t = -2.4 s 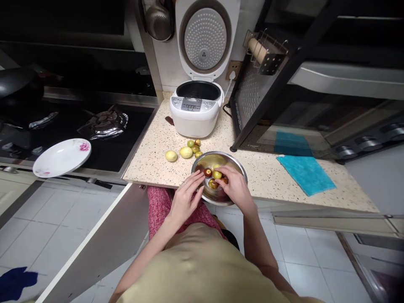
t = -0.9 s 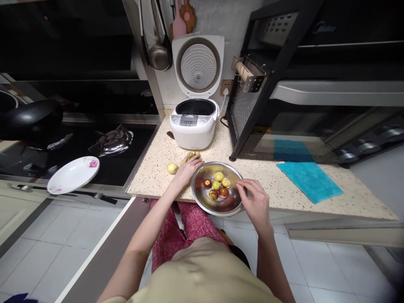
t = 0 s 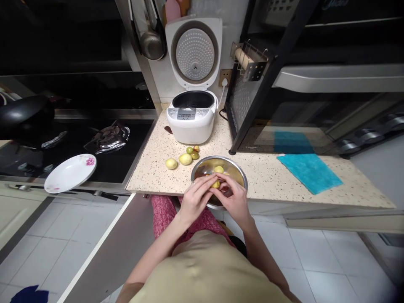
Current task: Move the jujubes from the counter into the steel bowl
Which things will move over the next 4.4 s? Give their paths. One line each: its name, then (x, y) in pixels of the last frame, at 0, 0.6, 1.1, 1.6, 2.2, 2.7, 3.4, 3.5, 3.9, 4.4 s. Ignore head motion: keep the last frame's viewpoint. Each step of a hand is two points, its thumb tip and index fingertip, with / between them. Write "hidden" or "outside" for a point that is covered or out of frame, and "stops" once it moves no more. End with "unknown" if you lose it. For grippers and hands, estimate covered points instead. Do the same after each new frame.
yellow-green jujube: (216, 183) (226, 190) (223, 195) stops
olive-brown jujube: (195, 156) (195, 156) (195, 156) (196, 155) (196, 154) (204, 178) (207, 184) stops
left hand: (213, 190)/(219, 177) (206, 194)/(213, 183) (199, 188)/(207, 179) (194, 158)/(197, 151) (198, 158)/(199, 151) (204, 181)/(207, 176) (205, 183)/(208, 186) (204, 183)/(207, 186) (195, 162)/(203, 157) (198, 153)/(202, 152)
right hand: (212, 186)/(213, 175) (225, 194)/(221, 188) (225, 196)/(219, 195) (228, 192)/(223, 191) (232, 189)/(226, 188) (228, 189)/(224, 188) (229, 189)/(224, 189) (229, 189)/(224, 189) (230, 185)/(226, 187) (233, 186)/(229, 188)

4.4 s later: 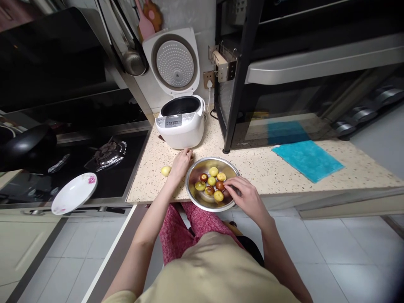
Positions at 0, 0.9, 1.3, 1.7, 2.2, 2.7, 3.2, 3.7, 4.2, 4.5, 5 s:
green-brown jujube: (185, 155) (185, 155) (185, 155) (185, 155) (187, 153) (186, 157) (208, 195) (210, 198) stops
red and yellow jujube: (191, 152) (203, 175) (206, 171) stops
left hand: (191, 157)/(195, 156) (204, 172)/(209, 169) (201, 172)/(208, 171) (200, 171)/(208, 171) (189, 157)/(190, 156) (191, 160)/(193, 154) (212, 199)/(215, 192) (213, 210)/(215, 199) (196, 193)/(200, 179) (185, 169)/(185, 158) (184, 169)/(188, 161)

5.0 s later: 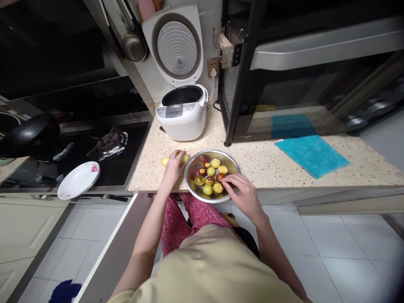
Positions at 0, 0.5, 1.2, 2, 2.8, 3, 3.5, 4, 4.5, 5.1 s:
steel bowl: (213, 176) (213, 176) (213, 176) (213, 176) (213, 176) (213, 176) (213, 177) (211, 167) (202, 154) (202, 150)
large pale yellow fruit: (184, 158) (205, 175) (214, 169) (215, 171) (216, 170) (216, 171) (218, 171) (211, 161) (192, 152) (188, 157)
pale yellow oval fruit: (165, 162) (165, 162) (167, 163) (187, 168) (205, 180) (203, 179) (202, 180) (198, 170) (187, 163) (183, 167)
yellow-green jujube: (218, 188) (218, 188) (218, 188) (218, 188) (218, 188) (218, 188) (218, 188) (217, 177) (207, 165) (205, 162)
green-brown jujube: (208, 189) (208, 189) (208, 189) (208, 189) (208, 189) (208, 189) (209, 190) (208, 181) (200, 170) (199, 167)
green jujube: (211, 171) hidden hidden hidden hidden hidden hidden hidden (199, 154) (192, 161)
red-brown jujube: (220, 178) hidden hidden hidden hidden hidden (223, 180) (223, 168) (213, 155) (210, 151)
yellow speckled jujube: (223, 169) hidden hidden hidden hidden hidden hidden (224, 158) (210, 149) (207, 143)
left hand: (184, 160)/(188, 152) (213, 183)/(210, 166) (174, 168)/(168, 155) (191, 174)/(190, 161) (211, 190)/(209, 171) (201, 184)/(201, 171) (209, 179)/(211, 164) (214, 172)/(203, 148) (206, 161)/(189, 145) (204, 163)/(187, 147)
right hand: (224, 181)/(220, 184) (212, 183)/(206, 168) (214, 174)/(214, 164) (214, 176)/(212, 164) (216, 175)/(216, 164) (227, 171)/(226, 164) (235, 175)/(240, 184) (225, 163)/(235, 173) (211, 141)/(221, 150) (208, 133)/(215, 141)

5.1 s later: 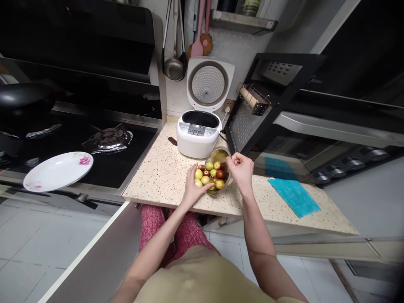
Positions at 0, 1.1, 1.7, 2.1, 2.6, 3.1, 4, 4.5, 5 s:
steel bowl: (217, 171) (236, 167) (196, 183) (134, 189) (153, 200) (161, 199) (168, 192) stops
yellow-green jujube: (220, 183) (230, 200) (230, 200) (235, 193) (224, 191) (173, 192) (176, 188) stops
green-brown jujube: (212, 187) (210, 190) (210, 190) (210, 190) (210, 190) (210, 190) (210, 190) (210, 191) (194, 188)
green jujube: (206, 179) (187, 168) stops
red-brown jujube: (220, 173) (210, 168) stops
yellow speckled jujube: (217, 165) (210, 161) stops
left hand: (213, 184)/(198, 164) (210, 191)/(208, 176) (183, 197)/(176, 183) (126, 205)/(117, 202) (136, 210)/(133, 208) (142, 208)/(137, 192) (173, 222)/(163, 186) unknown
right hand: (228, 158)/(234, 166) (247, 161)/(253, 173) (243, 190)/(238, 193) (229, 193)/(229, 189) (219, 193)/(222, 187) (176, 196)/(167, 194) (208, 183)/(205, 180) (211, 193)/(208, 187) (195, 193)/(191, 183)

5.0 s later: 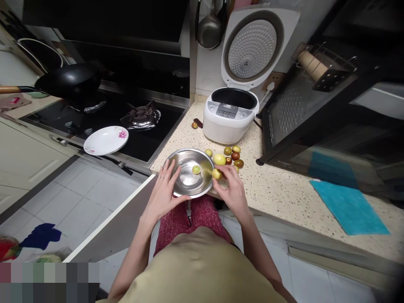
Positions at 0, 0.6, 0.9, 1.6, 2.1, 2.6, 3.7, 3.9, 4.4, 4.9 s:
green-brown jujube: (216, 174) (194, 178) (189, 180) stops
red and yellow jujube: (194, 125) (194, 125) (194, 125) (197, 124) (196, 131) (195, 139) (195, 165) stops
left hand: (191, 197)/(184, 166) (189, 193)/(184, 166) (184, 187)/(183, 165) (192, 129)/(197, 124) (201, 129)/(201, 124) (198, 144)/(197, 139) (195, 168)/(199, 166) (197, 166)/(200, 163) (188, 174)/(192, 165) (182, 184)/(186, 177)
right hand: (216, 179)/(214, 168) (195, 182)/(190, 177) (198, 181)/(195, 177) (240, 180)/(235, 178) (243, 180)/(238, 178) (240, 180)/(236, 178) (237, 180)/(233, 178) (238, 181)/(233, 178) (237, 179)/(236, 168) (231, 175)/(230, 169)

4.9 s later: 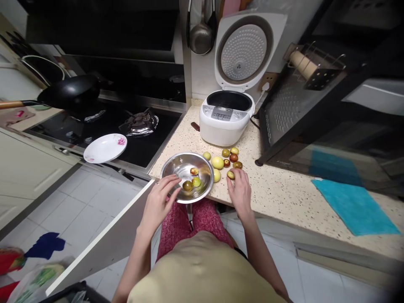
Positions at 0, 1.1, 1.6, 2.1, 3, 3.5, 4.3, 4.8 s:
yellowish jujube: (230, 174) (195, 176) stops
brown mottled jujube: (237, 165) (237, 165) (237, 165) (237, 165) (214, 173) (199, 179) (196, 183) (196, 183)
right hand: (230, 177)/(228, 171) (201, 176)/(191, 171) (222, 168)/(218, 166) (237, 170)/(237, 161) (212, 177)/(210, 169) (203, 183)/(193, 177) (210, 173)/(203, 170) (229, 167)/(225, 158)

